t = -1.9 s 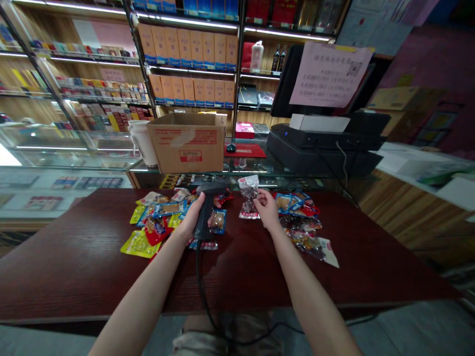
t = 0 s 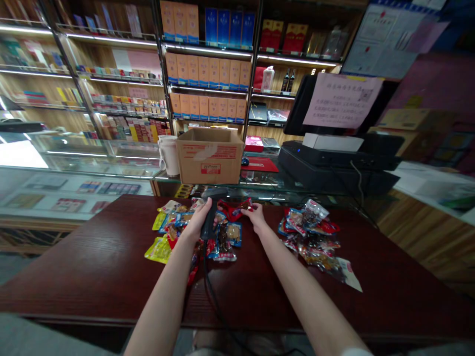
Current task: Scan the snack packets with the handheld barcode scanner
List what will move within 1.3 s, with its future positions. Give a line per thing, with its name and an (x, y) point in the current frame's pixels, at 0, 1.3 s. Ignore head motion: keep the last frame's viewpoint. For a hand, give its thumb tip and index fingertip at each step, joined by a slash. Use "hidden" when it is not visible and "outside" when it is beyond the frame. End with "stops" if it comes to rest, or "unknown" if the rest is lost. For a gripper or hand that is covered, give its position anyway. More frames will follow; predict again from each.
black handheld barcode scanner: (211, 207) (242, 222)
red snack packet: (239, 209) (276, 225)
left hand: (212, 197)/(222, 208) (246, 217)/(248, 227)
right hand: (241, 210)/(251, 205) (271, 222)/(273, 215)

